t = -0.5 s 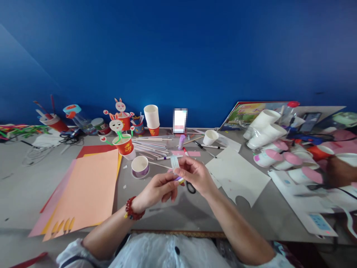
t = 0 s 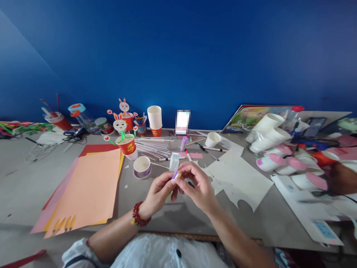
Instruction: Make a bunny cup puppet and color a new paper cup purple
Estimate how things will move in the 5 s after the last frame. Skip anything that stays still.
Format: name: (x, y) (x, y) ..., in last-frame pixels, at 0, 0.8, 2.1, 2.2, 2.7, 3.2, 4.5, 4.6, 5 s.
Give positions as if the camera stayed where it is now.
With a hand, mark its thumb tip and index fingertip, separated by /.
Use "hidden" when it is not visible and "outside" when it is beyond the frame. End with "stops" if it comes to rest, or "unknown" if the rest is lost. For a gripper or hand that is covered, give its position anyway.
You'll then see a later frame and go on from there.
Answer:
white straw with purple and yellow strips: (176, 176) (172, 188) (186, 200) (187, 199) (190, 197) (189, 197) stops
clear tape roll: (174, 162) (171, 164) (168, 181) (168, 180) (167, 180) stops
left hand: (176, 181)/(181, 180) (171, 182)/(178, 187) (178, 185)/(176, 178) (178, 184)/(177, 178) (176, 185)/(175, 181) stops
right hand: (177, 178)/(180, 175) (177, 176)/(177, 178) (180, 181)/(180, 181) (180, 180)/(179, 179) (180, 180)/(176, 173) (179, 183)/(177, 174) (178, 182)/(180, 176) (178, 181)/(178, 177) (177, 179)/(180, 184)

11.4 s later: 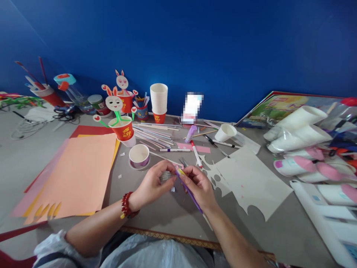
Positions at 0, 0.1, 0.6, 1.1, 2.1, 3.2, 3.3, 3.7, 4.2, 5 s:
white straw with purple and yellow strips: (191, 195) (191, 195) (190, 195) (191, 195) (183, 176) (183, 177) (183, 176) (188, 177) (196, 179) (200, 180)
clear tape roll: (166, 177) (166, 177) (165, 176) (164, 176) (165, 176) (166, 176) (166, 176) (171, 175) (176, 180) (175, 184)
left hand: (174, 177)/(177, 175) (175, 177)/(176, 174) (176, 175)/(175, 175) (177, 174)/(175, 175) (176, 176)/(174, 176) (179, 176)/(180, 175) (178, 175)/(181, 175) (180, 178)/(182, 170) (181, 187)/(182, 161) (179, 184)/(185, 178)
right hand: (180, 174)/(183, 178) (180, 174)/(183, 178) (182, 174)/(182, 181) (178, 179)/(181, 181) (180, 178)/(183, 182) (185, 178)/(182, 176) (185, 178)/(182, 176) (186, 178)/(183, 175) (192, 174)/(187, 172) (195, 174)/(190, 172)

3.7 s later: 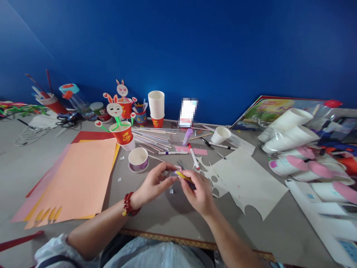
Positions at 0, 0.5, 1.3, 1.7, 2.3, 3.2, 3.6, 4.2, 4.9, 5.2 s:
white straw with purple and yellow strips: (184, 177) (192, 179) (195, 179) (195, 178) (174, 171) (178, 173) (184, 175) stops
clear tape roll: (168, 176) (173, 180) (172, 184) (171, 192) (166, 191) (167, 187) (169, 186) (170, 187) stops
left hand: (177, 178)/(179, 171) (177, 187)/(178, 162) (175, 183)/(181, 178) (175, 193)/(183, 177) (171, 175)/(173, 175) (169, 174)/(171, 177) (173, 173)/(175, 175) stops
right hand: (182, 178)/(179, 175) (188, 174)/(183, 172) (190, 174)/(185, 172) (190, 173)/(184, 169) (181, 174)/(172, 166) (179, 178)/(175, 163) (180, 175)/(178, 174) (182, 173)/(179, 173) (179, 176)/(176, 169) (180, 175)/(180, 176)

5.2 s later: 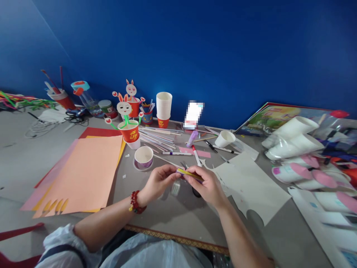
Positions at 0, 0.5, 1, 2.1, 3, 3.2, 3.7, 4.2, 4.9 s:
white straw with purple and yellow strips: (190, 175) (190, 175) (190, 174) (192, 172) (192, 168) (192, 168) (191, 169) (189, 169) (183, 169)
clear tape roll: (175, 188) (175, 186) (174, 186) (172, 176) (171, 186) stops
right hand: (185, 175)/(185, 176) (185, 174)/(187, 178) (186, 173)/(187, 178) (189, 170)/(190, 177) (191, 168)/(191, 173) (191, 168)/(191, 173) (190, 170)/(189, 172) (190, 171)/(187, 171) (189, 172)/(182, 166)

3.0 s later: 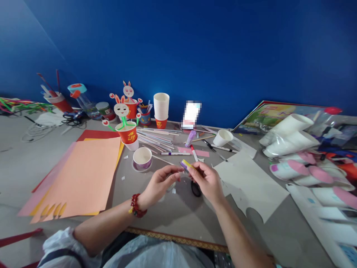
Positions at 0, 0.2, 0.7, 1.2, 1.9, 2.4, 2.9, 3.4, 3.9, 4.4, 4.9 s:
white straw with purple and yellow strips: (191, 167) (191, 167) (190, 169) (188, 169) (181, 168) (177, 169) (194, 196) (189, 203) (190, 200) (186, 200) (191, 198)
left hand: (180, 174)/(184, 170) (179, 173)/(182, 172) (179, 173)/(182, 172) (178, 174)/(183, 172) (177, 171)/(179, 172) (174, 167)/(174, 170) (181, 177)/(181, 181) (181, 175)/(180, 175) (180, 175)/(178, 174) (179, 172)/(179, 175) (180, 176)/(179, 174)
right hand: (190, 167)/(189, 172) (189, 168)/(190, 172) (189, 169)/(188, 172) (189, 171)/(185, 170) (188, 172)/(181, 166) (183, 177)/(179, 164) (183, 175)/(185, 181) (181, 180)/(184, 183) (181, 178)/(185, 183) (180, 177)/(182, 181) (182, 175)/(184, 181)

